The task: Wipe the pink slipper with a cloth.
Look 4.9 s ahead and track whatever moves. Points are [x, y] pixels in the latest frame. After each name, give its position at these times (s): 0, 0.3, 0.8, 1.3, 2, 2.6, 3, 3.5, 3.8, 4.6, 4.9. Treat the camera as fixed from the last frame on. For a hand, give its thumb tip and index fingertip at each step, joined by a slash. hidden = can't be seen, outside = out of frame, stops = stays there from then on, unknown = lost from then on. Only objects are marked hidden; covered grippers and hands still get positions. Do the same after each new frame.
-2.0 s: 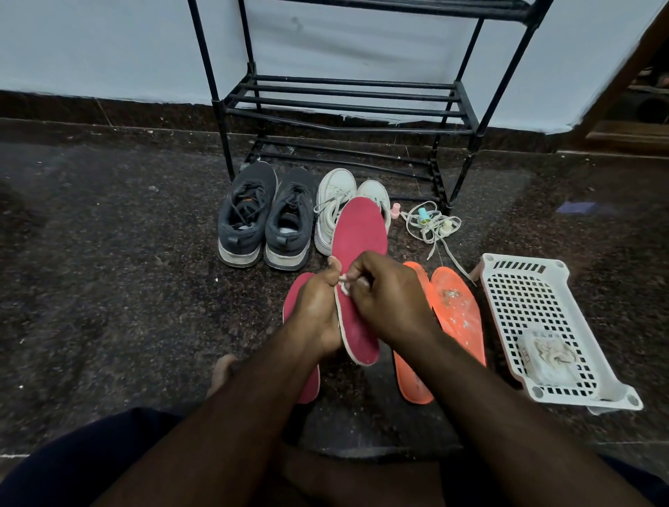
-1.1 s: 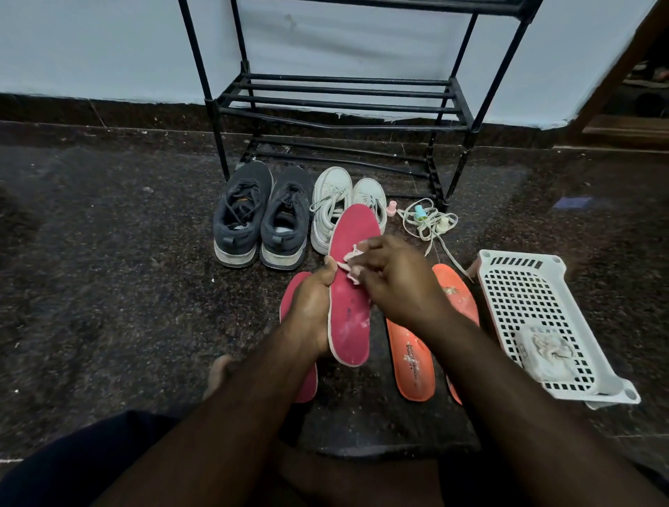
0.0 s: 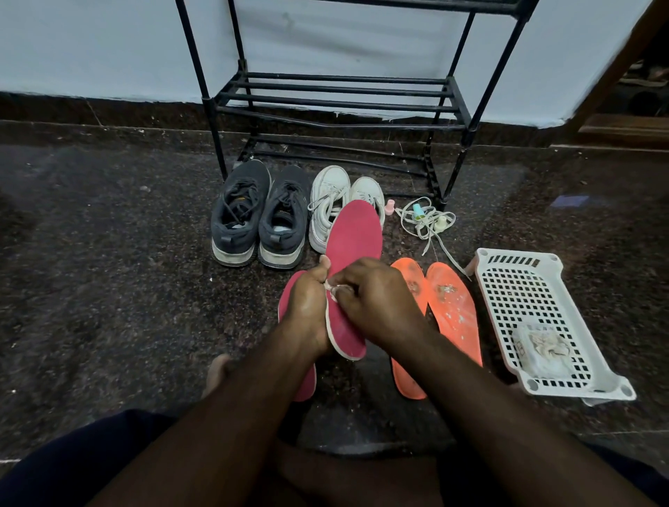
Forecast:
pink insole: [349, 278] [348, 278] [350, 289] [350, 278] [354, 277] [345, 268] [337, 261] [341, 243] [340, 245] [340, 246] [336, 243]
small white cloth: [333, 290] [334, 292] [345, 270] [403, 229] [366, 254] [354, 279] [356, 280] [352, 266] [352, 272] [354, 278] [370, 264]
left hand: [331, 257]/[361, 265] [331, 258]/[363, 270] [334, 264]/[366, 270] [345, 258]/[367, 266] [355, 268]/[366, 267] [344, 261]/[358, 262] [334, 251]/[359, 256] [331, 254]/[366, 261] [333, 254]/[364, 264] [335, 256]/[359, 263] [331, 251]/[353, 257]
right hand: [342, 291]/[330, 285] [343, 291]/[331, 287] [352, 268]/[345, 268] [407, 229]/[402, 218] [380, 258]/[370, 253] [367, 279]/[355, 270] [351, 282]/[346, 275] [361, 273]/[355, 269] [365, 273]/[353, 267] [365, 275]/[353, 270] [372, 261]/[364, 254]

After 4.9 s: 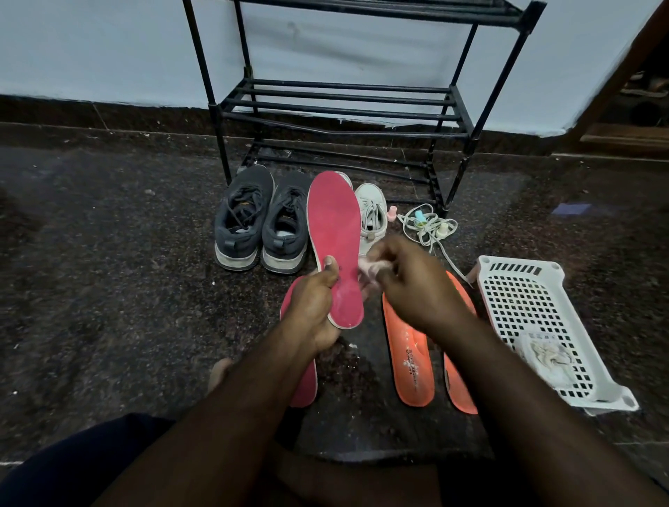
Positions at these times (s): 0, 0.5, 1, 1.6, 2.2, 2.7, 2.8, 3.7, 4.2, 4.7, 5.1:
pink insole: [339, 249] [341, 253] [342, 251] [337, 253] [336, 248] [327, 243] [327, 245] [304, 243] [320, 247] [344, 246] [345, 245]
small white cloth: [373, 271] [354, 280] [345, 283] [337, 309] [339, 287] [381, 248] [375, 247] [330, 309] [341, 285] stops
left hand: [333, 257]/[356, 263] [335, 260]/[357, 268] [336, 263]/[362, 274] [326, 258]/[358, 267] [333, 263]/[361, 274] [321, 250]/[343, 249] [322, 249]/[343, 249] [293, 250]/[330, 246] [315, 253]/[346, 256] [335, 260]/[366, 272] [335, 260]/[366, 272]
right hand: [375, 267]/[367, 261] [367, 283]/[354, 268] [356, 284]/[349, 276] [341, 306]/[342, 311] [344, 287]/[342, 287] [394, 252]/[384, 226] [391, 243]/[380, 231] [336, 308]/[325, 300] [358, 286]/[340, 279] [350, 288]/[343, 285] [351, 282]/[345, 275]

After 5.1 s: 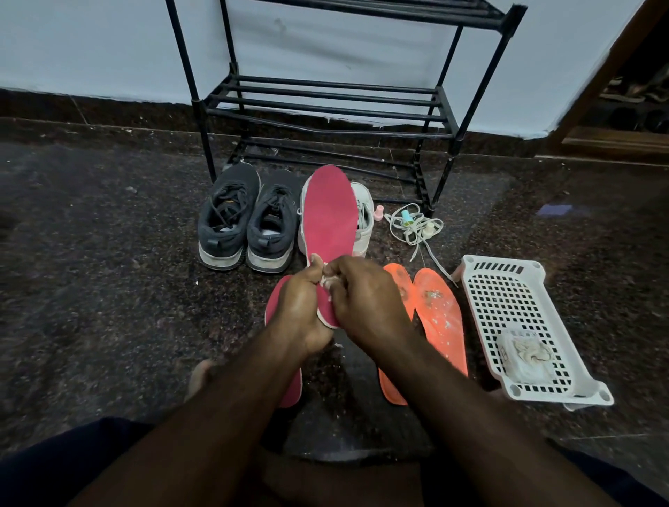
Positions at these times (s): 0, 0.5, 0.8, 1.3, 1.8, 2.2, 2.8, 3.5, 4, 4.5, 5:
pink insole: [329, 244] [329, 252] [322, 249] [328, 264] [344, 284] [327, 261] [333, 291] [341, 293] [335, 298] [341, 307] [338, 312]
small white cloth: [327, 281] [326, 306] [373, 252] [381, 233] [359, 260] [366, 247] [344, 273] [356, 272] [352, 264] [346, 267] [337, 278]
left hand: [320, 259]/[351, 271] [314, 257]/[351, 272] [317, 251]/[341, 249] [303, 241]/[351, 248] [324, 256]/[365, 271] [302, 242]/[348, 253] [329, 269]/[345, 269] [340, 275]/[348, 266] [328, 259]/[357, 272] [324, 250]/[365, 280] [326, 251]/[367, 280]
right hand: [334, 281]/[329, 274] [329, 304]/[318, 298] [376, 256]/[377, 231] [382, 237]/[387, 218] [359, 262]/[351, 252] [358, 252]/[361, 236] [344, 275]/[337, 264] [356, 270]/[353, 260] [360, 264]/[348, 253] [354, 271]/[342, 259] [339, 279]/[332, 271]

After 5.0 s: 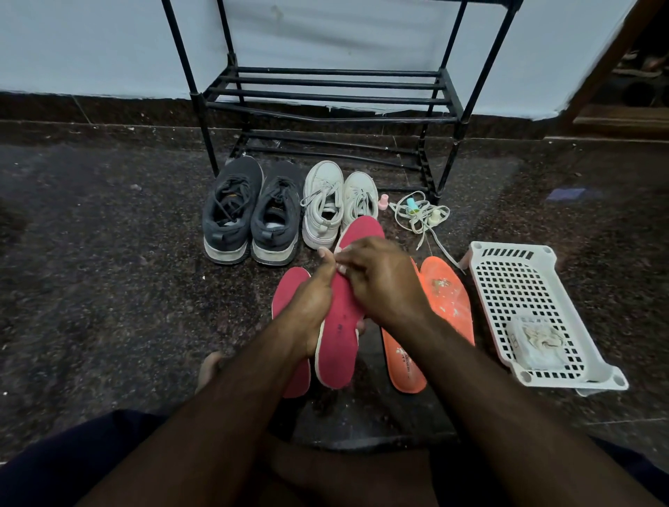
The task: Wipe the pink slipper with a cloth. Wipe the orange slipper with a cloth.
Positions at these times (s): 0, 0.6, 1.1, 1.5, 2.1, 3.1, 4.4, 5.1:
pink insole: [344, 302] [347, 299] [331, 278] [320, 269] [306, 263] [301, 250] [344, 341] [350, 341]
small white cloth: [342, 268] [387, 236] [331, 293] [322, 307] [343, 271] [319, 309] [386, 296] [388, 306]
left hand: [329, 241]/[372, 269] [330, 246]/[372, 279] [311, 244]/[353, 264] [290, 234]/[340, 254] [272, 229]/[328, 238] [286, 243]/[336, 245] [341, 349]/[328, 323] [331, 313]/[340, 288]
right hand: [344, 269]/[336, 261] [382, 233]/[380, 221] [335, 293]/[323, 286] [325, 306]/[313, 300] [342, 273]/[337, 265] [323, 309]/[313, 305] [385, 298]/[381, 287] [386, 304]/[387, 301]

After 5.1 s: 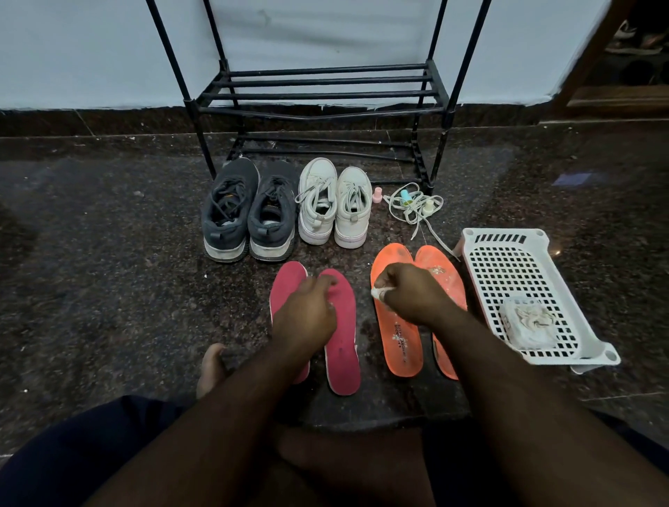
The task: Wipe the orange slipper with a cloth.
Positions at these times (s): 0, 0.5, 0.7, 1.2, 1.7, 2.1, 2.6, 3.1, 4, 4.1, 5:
small white cloth: [380, 294] [398, 297] [423, 288] [423, 286] [422, 267] [375, 266] [357, 258] [361, 267] [359, 256] [357, 260] [343, 277]
orange insole: [397, 312] [397, 312] [397, 312] [398, 310] [387, 301] [344, 306] [358, 316] [357, 315] [348, 294] [351, 294] [339, 271]
left hand: [326, 303]/[335, 279] [351, 304]/[360, 280] [374, 302]/[374, 301] [377, 301]/[363, 287] [370, 293]/[372, 281] [327, 257]/[362, 269] [339, 263]/[375, 273] [335, 262]/[372, 271] [336, 256]/[368, 267] [332, 258]/[371, 269] [309, 250]/[354, 256]
right hand: [378, 292]/[379, 289] [401, 286]/[405, 286] [420, 288]/[428, 283] [424, 284]/[428, 280] [423, 269]/[423, 263] [375, 267]/[373, 260] [361, 255]/[352, 248] [367, 266]/[357, 259] [369, 252]/[356, 246] [358, 257]/[351, 249] [350, 274]/[338, 269]

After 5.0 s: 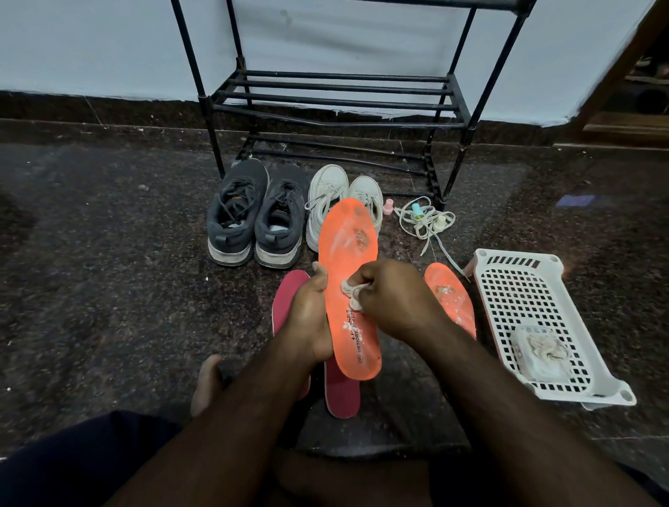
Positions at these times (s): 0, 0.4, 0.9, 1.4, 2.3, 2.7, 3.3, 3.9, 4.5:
small white cloth: [353, 294] [352, 290] [344, 311] [340, 314] [342, 316] [336, 315] [356, 298] [363, 300] [350, 317]
orange insole: [349, 287] [347, 290] [341, 278] [335, 279] [326, 274] [329, 274] [343, 281] [342, 280] [336, 276]
left hand: [319, 263]/[366, 272] [324, 253]/[369, 266] [314, 253]/[368, 269] [309, 253]/[366, 272] [299, 254]/[355, 264] [299, 253]/[353, 268] [321, 256]/[357, 265] [324, 250]/[350, 264] [305, 252]/[364, 271]
right hand: [362, 292]/[348, 285] [363, 288]/[347, 279] [352, 305]/[340, 300] [347, 319]/[331, 309] [351, 318]/[329, 306] [341, 313]/[323, 305] [358, 295]/[349, 286] [368, 298]/[357, 297] [353, 315]/[340, 306]

